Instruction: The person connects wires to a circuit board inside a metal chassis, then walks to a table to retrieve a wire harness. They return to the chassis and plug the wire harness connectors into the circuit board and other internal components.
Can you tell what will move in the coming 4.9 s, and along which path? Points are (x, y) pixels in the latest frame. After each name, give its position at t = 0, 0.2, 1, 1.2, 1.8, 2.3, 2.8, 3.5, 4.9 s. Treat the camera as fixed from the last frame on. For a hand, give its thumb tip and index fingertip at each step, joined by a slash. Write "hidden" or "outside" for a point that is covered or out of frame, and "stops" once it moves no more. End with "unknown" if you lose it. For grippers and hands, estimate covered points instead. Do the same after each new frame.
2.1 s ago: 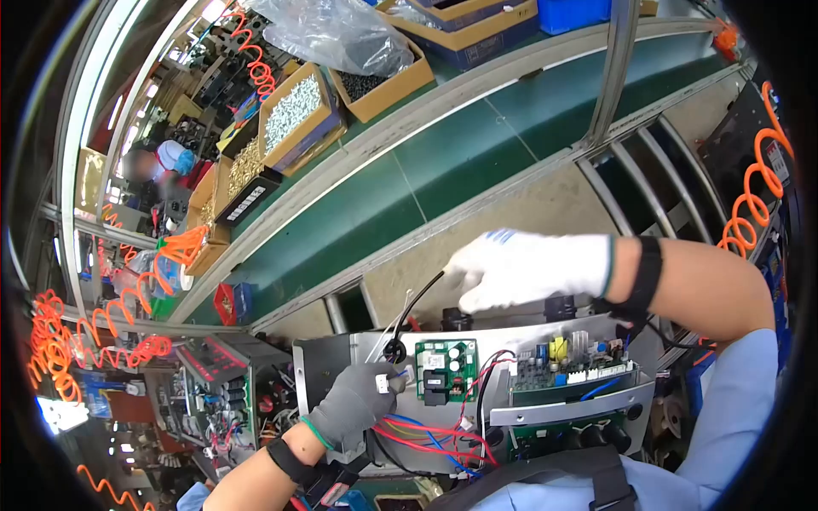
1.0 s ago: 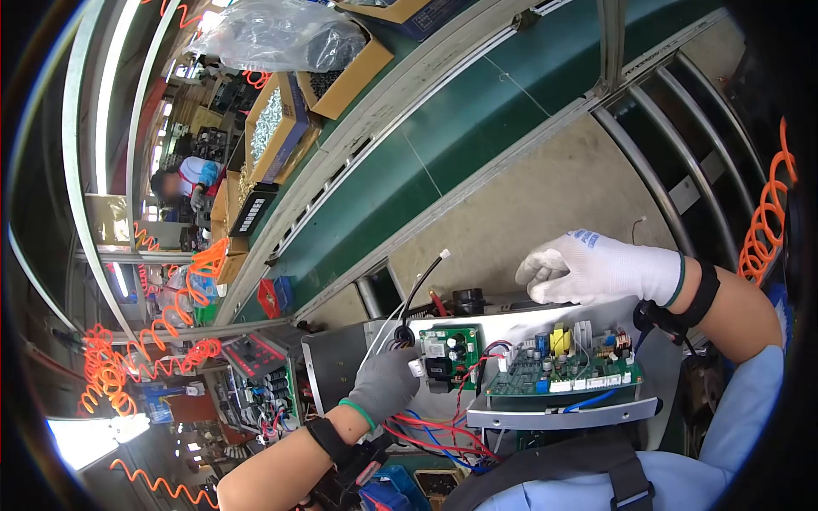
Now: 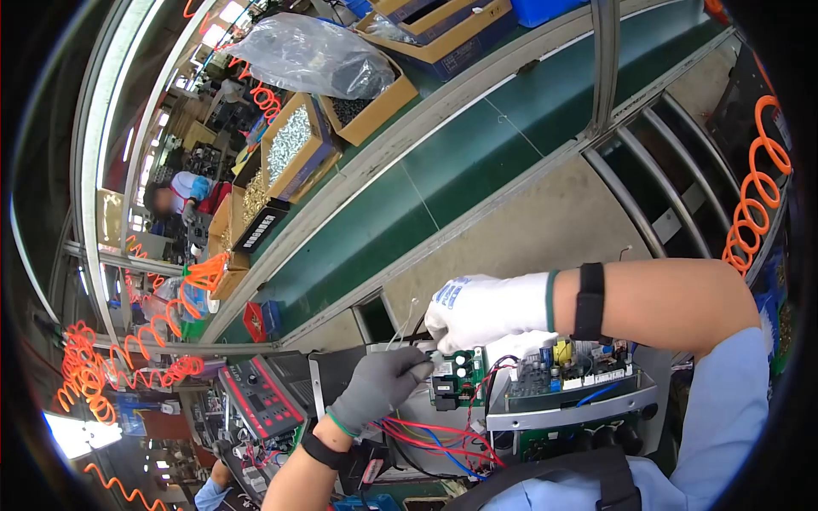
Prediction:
metal chassis with circuit boards: (476, 406) (476, 406) (476, 406) (476, 406) (476, 406) (476, 406) (476, 406) (476, 406) (404, 439)
short black cable with white plug: (414, 335) (430, 311) (430, 311) (430, 311) hidden hidden hidden hidden hidden
left hand: (428, 371)/(427, 361) (416, 369)/(410, 366) (430, 368)/(418, 370) (419, 357)/(413, 357) (387, 352)/(401, 347) (404, 370)/(406, 364) (423, 364)/(426, 344) (399, 348)/(406, 321) (351, 475)/(326, 451)
right hand: (446, 349)/(444, 337) (498, 290)/(500, 288) (523, 302)/(522, 290) (510, 295)/(510, 278) (450, 283)/(447, 274) (505, 335)/(490, 313) (486, 360)/(456, 323) (491, 353)/(489, 338) (460, 402)/(473, 391)

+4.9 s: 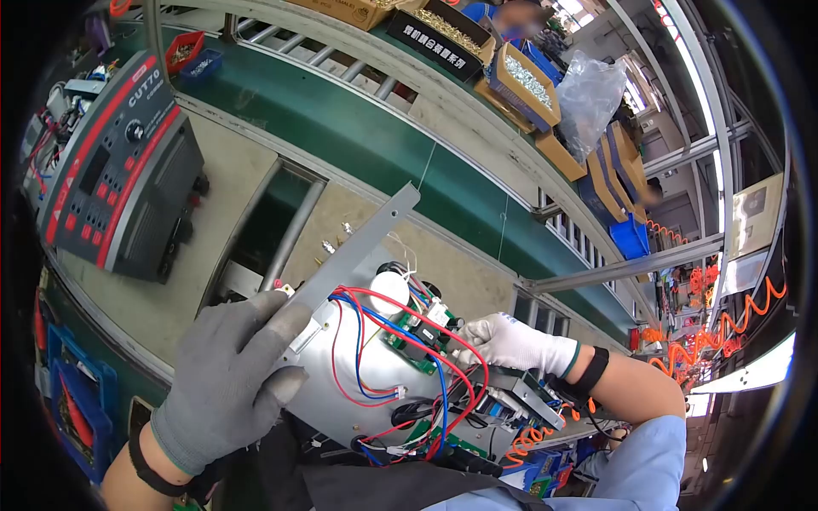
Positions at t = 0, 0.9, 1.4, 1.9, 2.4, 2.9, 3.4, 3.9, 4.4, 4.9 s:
white wire pair: (406, 255) (406, 255) (406, 255) (406, 255) (406, 255) (406, 255) (479, 284) (551, 342) (444, 259) (441, 267)
left hand: (308, 385)/(292, 313) (291, 367)/(293, 311) (285, 371)/(291, 310) (287, 366)/(290, 314) (290, 366)/(295, 316) (296, 369)/(299, 318) (305, 366)/(310, 326) (573, 365)/(546, 355) (320, 369)/(300, 280) (313, 369)/(268, 294)
right hand: (456, 358)/(452, 357) (448, 358)/(456, 357) (450, 357)/(454, 355) (446, 355)/(463, 343) (452, 358)/(468, 334) (459, 296)/(446, 259) (559, 303)/(552, 286) (598, 387)/(598, 363) (491, 291)/(486, 280) (449, 298)/(449, 293)

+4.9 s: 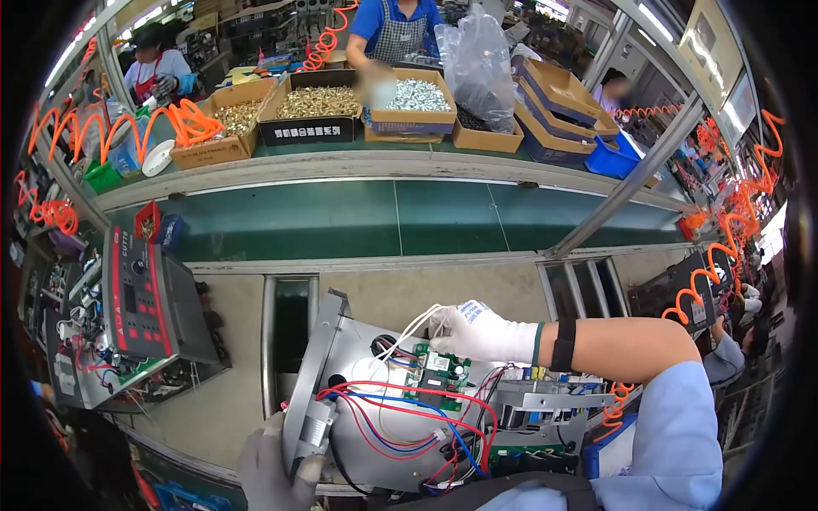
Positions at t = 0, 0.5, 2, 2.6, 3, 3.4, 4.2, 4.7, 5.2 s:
metal chassis with circuit boards: (441, 415) (442, 412) (444, 418) (428, 415) (433, 416) (432, 418) (429, 417) (442, 420) (427, 433)
thin red, blue and yellow wires with connector: (392, 446) (392, 446) (399, 403) (396, 399) (392, 394) (397, 393) (404, 392) (385, 408) (385, 408)
long black cable with white plug: (345, 473) (345, 473) hidden hidden hidden hidden hidden hidden (344, 491)
left hand: (323, 458)/(276, 418) (327, 460)/(280, 420) (404, 414)/(395, 401) (408, 398)/(398, 384) (403, 392)/(385, 388) (409, 393)/(396, 385) (405, 387)/(397, 381) (428, 435)/(417, 421) (336, 472)/(317, 468)
right hand: (435, 347)/(437, 339) (435, 349)/(437, 341) (575, 402)/(565, 377) (553, 394)/(547, 378) (548, 395)/(545, 376) (549, 396)/(548, 375) (548, 397)/(545, 380) (556, 401)/(550, 382) (551, 408)/(547, 387)

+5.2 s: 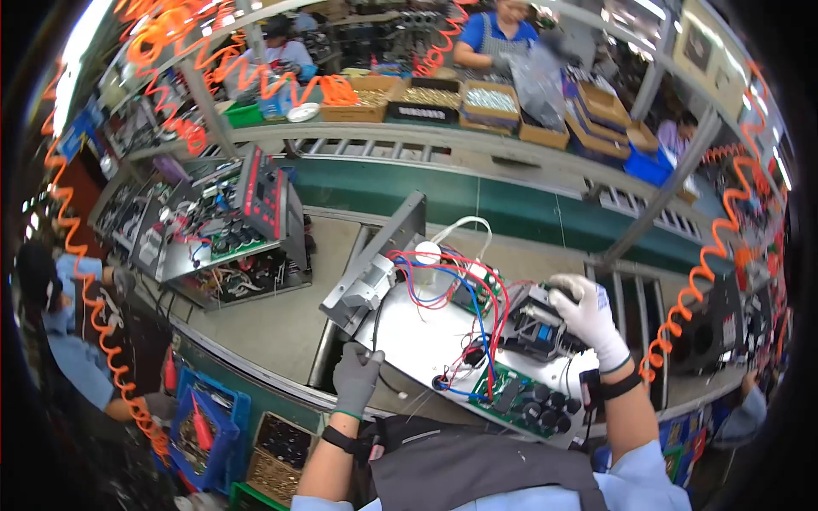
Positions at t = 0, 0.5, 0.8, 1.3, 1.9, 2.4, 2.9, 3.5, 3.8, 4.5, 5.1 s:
long black cable with white plug: (377, 358) (371, 349) (375, 347) (422, 345) (412, 369) (436, 331) (422, 301) (424, 324) (392, 332) (375, 349) (426, 320)
left hand: (375, 352)/(359, 350) (375, 362)/(371, 374) (380, 366)/(376, 374) (440, 407)/(432, 402) (394, 426)/(383, 420) (338, 407)/(337, 411) (412, 405)/(419, 398) (407, 340)/(412, 322) (369, 348)/(368, 343) (365, 365)/(370, 351) (391, 340)/(389, 334)
right hand: (556, 296)/(555, 283) (555, 296)/(554, 284) (554, 294)/(554, 283) (465, 335)/(454, 306) (431, 333)/(420, 328) (433, 317)/(425, 309) (426, 312)/(423, 298) (442, 306)/(440, 300) (427, 362)/(426, 319) (398, 350)/(391, 338) (449, 346)/(444, 334)

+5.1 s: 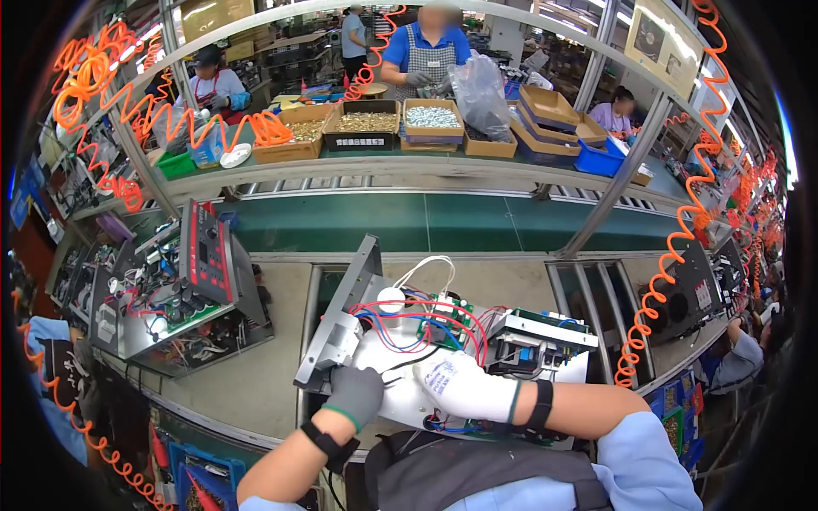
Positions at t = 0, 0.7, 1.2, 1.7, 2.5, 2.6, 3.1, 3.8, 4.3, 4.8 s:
long black cable with white plug: (403, 365) (410, 378) (437, 348) (439, 359) (432, 364) (431, 364) (436, 364) (449, 355) (471, 323) (458, 349)
left hand: (372, 391)/(368, 385) (366, 401)/(374, 387) (442, 363)/(438, 360) (415, 378)/(427, 360) (394, 378)/(398, 361) (391, 377)/(398, 363) (412, 372)/(421, 349) (417, 379)/(421, 352) (440, 382)/(441, 358) (413, 370)/(417, 346)
right hand: (433, 387)/(426, 377) (430, 413)/(430, 394) (478, 390)/(474, 372) (482, 267)/(459, 254) (487, 317)/(453, 307) (488, 319)/(457, 311) (483, 301)/(466, 296) (477, 325)/(451, 303) (482, 316)/(474, 300) (481, 316)/(470, 304)

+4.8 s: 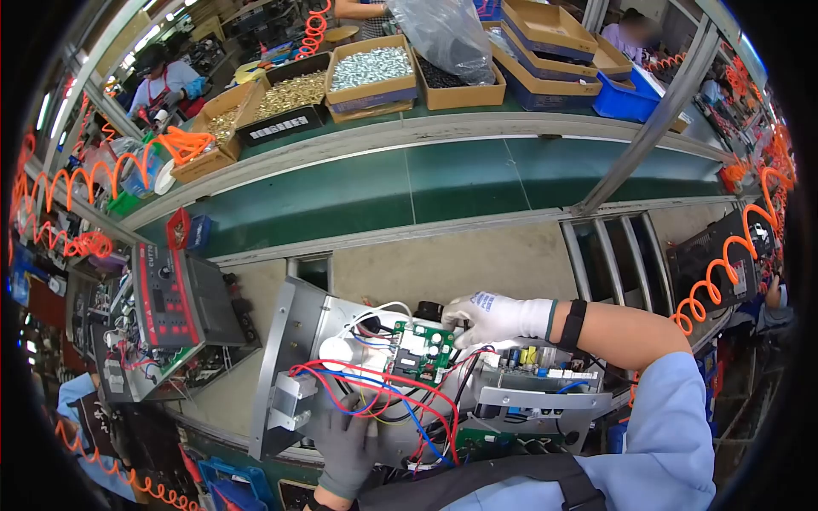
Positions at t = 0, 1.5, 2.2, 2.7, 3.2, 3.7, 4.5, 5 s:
metal chassis with circuit boards: (428, 393) (428, 393) (428, 393) (428, 393) (428, 393) (451, 396) (458, 358) (458, 358)
long black cable with white plug: (428, 396) (462, 357) (449, 366) (474, 326) (511, 325) (547, 358) hidden hidden
left hand: (373, 426)/(374, 403) (369, 395)/(364, 378) (350, 376)/(358, 373) (353, 392)/(348, 377) (361, 436)/(364, 427) (303, 426)/(298, 407) (454, 425)/(450, 411) unknown
right hand: (461, 347)/(449, 327) (496, 344)/(496, 329) (472, 353)/(469, 344) (512, 310)/(512, 301) (563, 289)/(559, 273) (572, 391)/(580, 357) (636, 497)/(651, 477) unknown

